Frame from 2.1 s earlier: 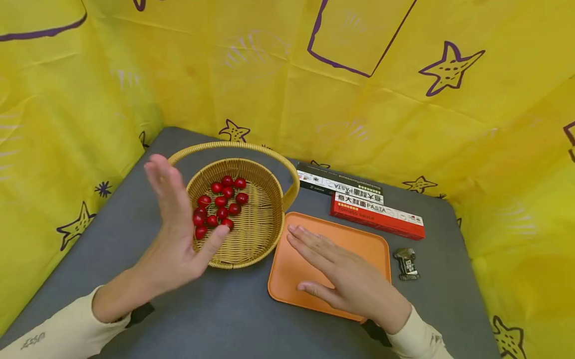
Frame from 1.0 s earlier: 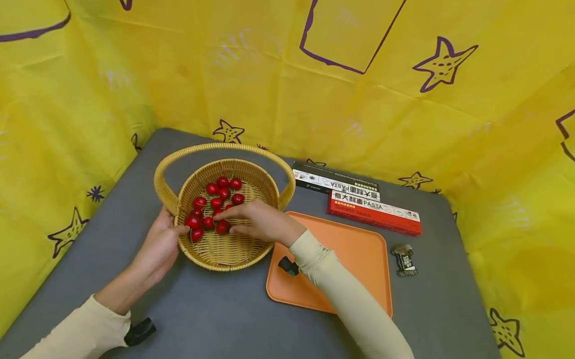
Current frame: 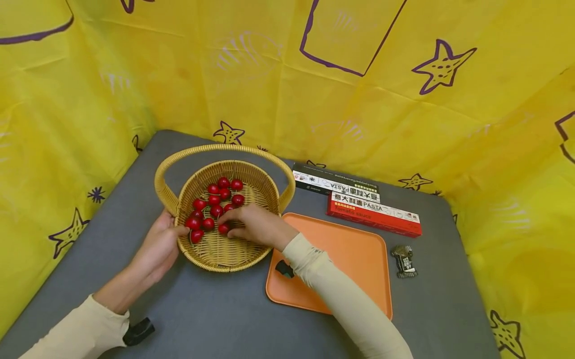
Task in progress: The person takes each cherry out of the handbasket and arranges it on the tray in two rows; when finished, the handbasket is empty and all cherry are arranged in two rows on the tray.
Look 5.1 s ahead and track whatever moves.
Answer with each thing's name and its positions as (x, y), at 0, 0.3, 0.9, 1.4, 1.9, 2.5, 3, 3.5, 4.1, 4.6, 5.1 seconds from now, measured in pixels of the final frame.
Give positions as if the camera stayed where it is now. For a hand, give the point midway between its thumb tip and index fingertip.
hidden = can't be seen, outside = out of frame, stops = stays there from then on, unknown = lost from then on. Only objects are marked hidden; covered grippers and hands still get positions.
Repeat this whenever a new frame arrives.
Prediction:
red cherry: (224, 228) (228, 227) (289, 224) (302, 221) (293, 227) (290, 227) stops
dark red cherry: (208, 224) (208, 224) (208, 224) (208, 224) (208, 224) (208, 224) (208, 224) (208, 224) (206, 226) (211, 229) (277, 218)
right hand: (216, 233) (221, 231) (286, 228) (298, 224) (287, 229) (287, 227) (289, 207) (217, 220) (196, 231) (204, 234) (272, 221)

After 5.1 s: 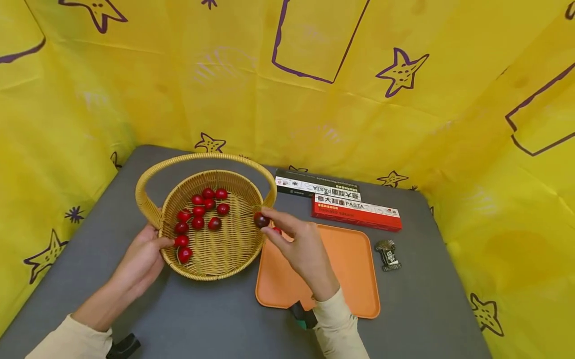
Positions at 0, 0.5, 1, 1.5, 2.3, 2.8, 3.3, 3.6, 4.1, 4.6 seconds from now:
dark red cherry: (261, 219) (299, 260) (299, 258) (298, 235) (293, 235) stops
right hand: (257, 222) (286, 235) (294, 258) (290, 239) (295, 222) (234, 229) (184, 245) (180, 254) stops

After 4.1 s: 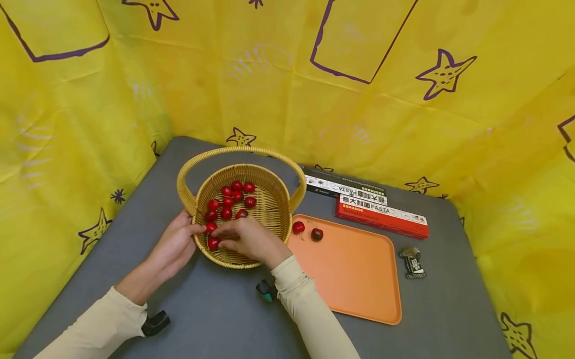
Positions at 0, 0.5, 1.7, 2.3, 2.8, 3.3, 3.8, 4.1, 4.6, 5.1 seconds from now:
red cherry: (213, 243) (213, 242) (253, 218) (337, 219) (333, 229) (333, 231) (332, 231) stops
right hand: (209, 243) (207, 244) (249, 221) (334, 220) (330, 231) (329, 232) (328, 232) (331, 230) (328, 214) (282, 211)

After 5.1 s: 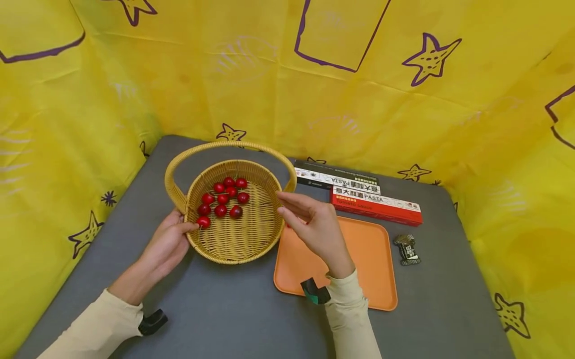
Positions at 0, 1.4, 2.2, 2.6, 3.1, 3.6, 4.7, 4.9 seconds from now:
deep red cherry: (235, 211) (235, 213) (249, 213) (322, 211) (342, 228) (338, 234) stops
right hand: (273, 204) (228, 213) (246, 216) (320, 215) (340, 230) (335, 236) (336, 227) (314, 218)

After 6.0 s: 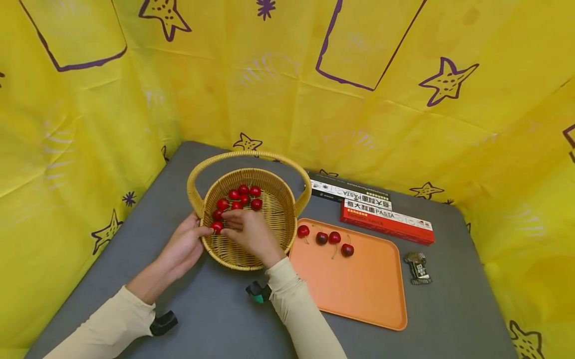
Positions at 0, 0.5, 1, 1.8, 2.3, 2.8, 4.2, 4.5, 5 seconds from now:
red cherry: (217, 226) (217, 228) (217, 230) (299, 210) (356, 220) (369, 232) (360, 238) stops
right hand: (216, 225) (215, 227) (211, 228) (299, 213) (358, 223) (371, 233) (360, 237) (359, 238) (363, 229)

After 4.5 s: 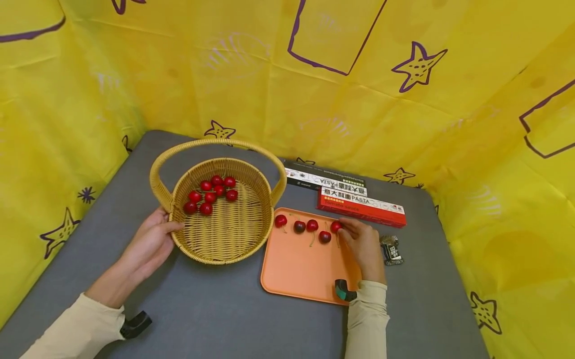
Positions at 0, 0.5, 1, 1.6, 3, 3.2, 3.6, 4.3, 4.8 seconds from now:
red cherry: (206, 209) (206, 209) (206, 209) (206, 209) (203, 216) (203, 217) (202, 213) (254, 190) (332, 193)
right hand: (337, 226) (340, 218) (278, 200) (209, 205) (197, 216) (196, 217) (196, 213) (255, 192) (333, 195)

